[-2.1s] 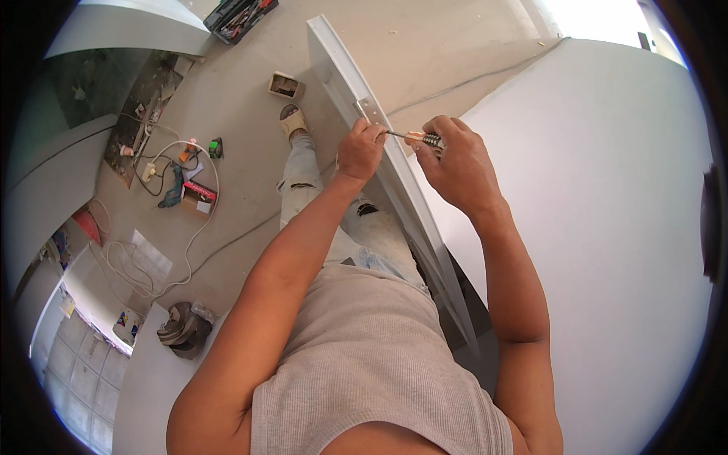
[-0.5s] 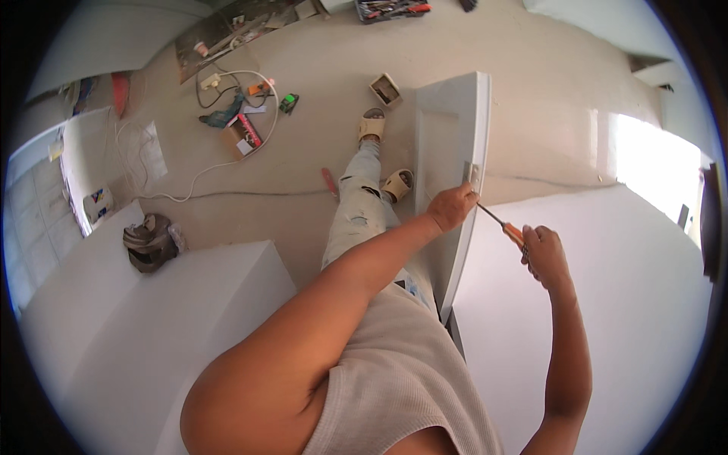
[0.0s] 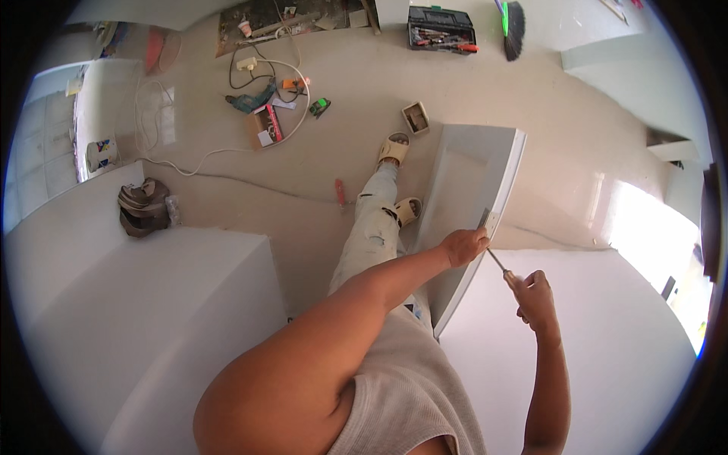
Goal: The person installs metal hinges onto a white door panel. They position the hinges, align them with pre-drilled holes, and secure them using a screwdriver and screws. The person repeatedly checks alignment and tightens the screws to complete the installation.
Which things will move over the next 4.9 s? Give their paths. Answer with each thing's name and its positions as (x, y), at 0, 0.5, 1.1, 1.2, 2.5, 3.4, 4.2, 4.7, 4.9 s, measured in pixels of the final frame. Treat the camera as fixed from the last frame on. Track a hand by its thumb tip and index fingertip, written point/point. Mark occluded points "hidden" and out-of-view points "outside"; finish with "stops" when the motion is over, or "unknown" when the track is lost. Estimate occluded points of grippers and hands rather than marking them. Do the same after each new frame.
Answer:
right hand: (517, 284)/(527, 289) (517, 289)/(527, 288) (521, 275)/(532, 277) (523, 273)/(531, 278) (514, 279)/(524, 284) (518, 287)/(525, 285) (522, 277)/(518, 284) (533, 277)/(529, 284) (528, 284)/(533, 277)

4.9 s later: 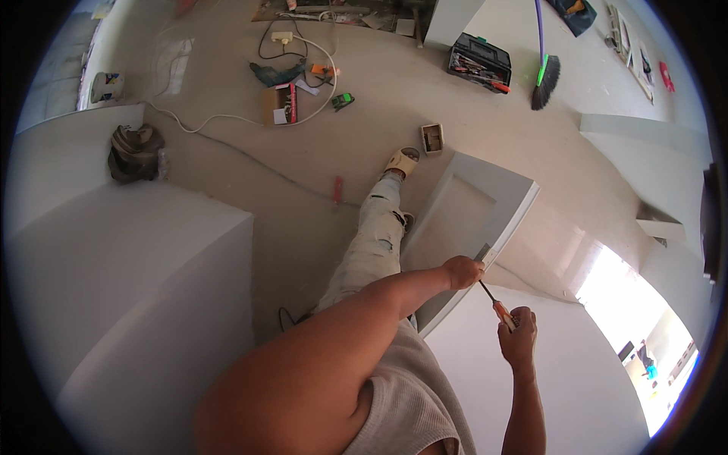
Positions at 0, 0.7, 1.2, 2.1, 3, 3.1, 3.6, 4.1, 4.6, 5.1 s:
orange-handled screwdriver: (500, 309) (498, 304) (495, 306) (493, 303) (487, 311) (487, 308) (488, 306) (489, 303) (489, 295) (487, 301)
metal hinge: (486, 255) (478, 254) (478, 249) (471, 244) (474, 258) (475, 259) (475, 262) (477, 257) (465, 247) (461, 245)
left hand: (475, 280)/(471, 280) (470, 277)/(468, 274) (465, 271)/(474, 258) (475, 256)/(471, 233) (466, 279)/(471, 274) (467, 280)/(472, 275) (466, 282)/(471, 277) (469, 271)/(477, 251) (469, 255)/(463, 234) (465, 252)/(458, 234)
right hand: (509, 317)/(515, 312) (502, 311)/(513, 312) (493, 322)/(505, 315) (493, 314)/(500, 318) (484, 322)/(494, 322) (484, 320)/(495, 319) (489, 318)/(496, 315) (489, 321)/(493, 318) (483, 315)/(487, 309) (481, 322)/(485, 313)

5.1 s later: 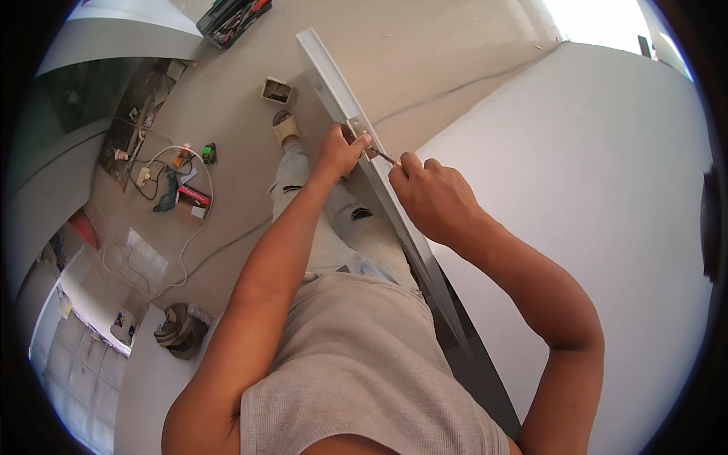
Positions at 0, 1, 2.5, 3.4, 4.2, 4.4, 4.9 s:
orange-handled screwdriver: (397, 166) (399, 163) (404, 167) (418, 181) (418, 173) (423, 167) (426, 175)
metal hinge: (359, 135) (361, 138) (361, 139) (376, 144) (380, 137) stops
left hand: (367, 137)/(349, 132) (368, 142)/(355, 137) (369, 142)/(358, 137) (383, 146)/(369, 144) (387, 140)/(372, 140) (387, 142)/(371, 142) (382, 137)/(370, 138)
right hand: (416, 189)/(410, 178) (410, 194)/(411, 184) (419, 192)/(420, 177) (430, 191)/(435, 188) (430, 186)/(436, 175) (434, 165)/(437, 174) (442, 172)/(438, 184)

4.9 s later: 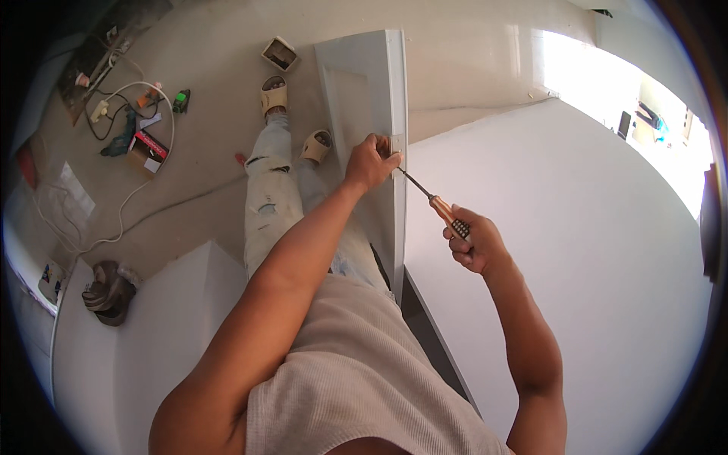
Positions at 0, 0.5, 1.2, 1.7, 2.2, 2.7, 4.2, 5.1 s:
right hand: (455, 209)/(447, 217) (440, 218)/(447, 214) (446, 215)/(450, 208) (446, 204)/(447, 205) (451, 202)/(443, 208) (449, 201)/(446, 210) (442, 206)/(451, 204) (443, 207)/(446, 196)

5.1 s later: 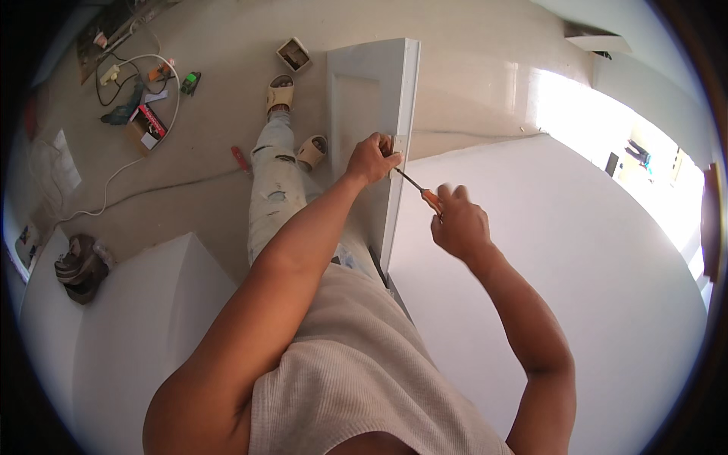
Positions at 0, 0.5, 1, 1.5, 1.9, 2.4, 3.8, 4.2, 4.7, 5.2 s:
orange-handled screwdriver: (429, 198) (426, 196) (425, 196) (421, 194) (445, 187) (416, 235) (267, 239) (263, 238) (283, 220) (356, 225)
left hand: (400, 158)/(384, 153) (401, 159)/(384, 153) (399, 158)/(383, 152) (397, 156)/(379, 150) (390, 152)/(376, 143) (360, 155)/(343, 148) (295, 64)/(295, 66) (293, 70)/(290, 70) (283, 107)/(283, 109) (331, 163)/(338, 165)
right hand: (436, 211)/(440, 202) (429, 197)/(444, 204) (428, 198)/(439, 202) (424, 203)/(437, 203) (453, 204)/(458, 205) (425, 249)/(409, 242) (280, 239)/(265, 242) (277, 240)/(260, 242) (294, 226)/(281, 221) (359, 238)/(356, 228)

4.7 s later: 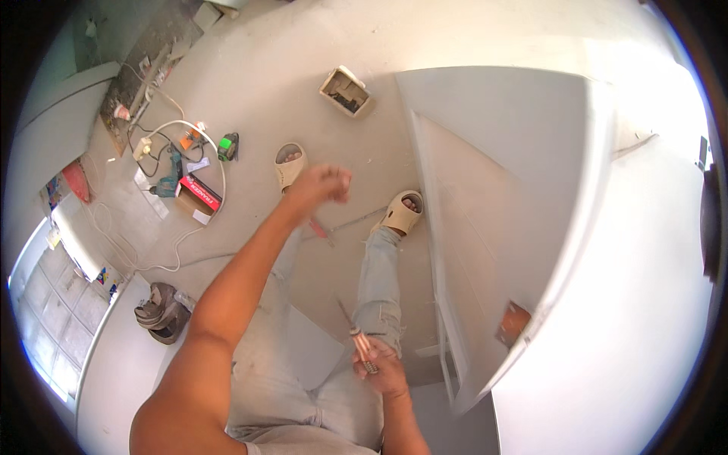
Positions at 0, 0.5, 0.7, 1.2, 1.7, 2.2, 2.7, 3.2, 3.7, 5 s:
orange-handled screwdriver: (359, 340) (450, 380) (462, 386) (471, 394) (480, 392) (486, 391) (492, 391) (490, 385) (490, 386) hidden
black screw: hidden (432, 321) (443, 335) (466, 358) (507, 355) (501, 361) (523, 335) (524, 324) (524, 323) (542, 310)
left hand: (344, 179)/(346, 178) (415, 317)/(427, 316) (433, 326)/(442, 326) (460, 352)/(464, 351) (500, 372)/(507, 357) (499, 375)/(495, 366) (506, 306)/(476, 279) (501, 287)/(488, 276) (506, 287)/(489, 279) (518, 294)/(493, 277)
right hand: (374, 351)/(359, 339) (451, 398)/(450, 378) (463, 404)/(466, 385) (474, 411)/(473, 392) (483, 409)/(477, 384) (487, 374)/(498, 360) (517, 351)/(518, 337) (522, 340)/(516, 324) (522, 339)/(516, 324) (542, 327)/(544, 317)

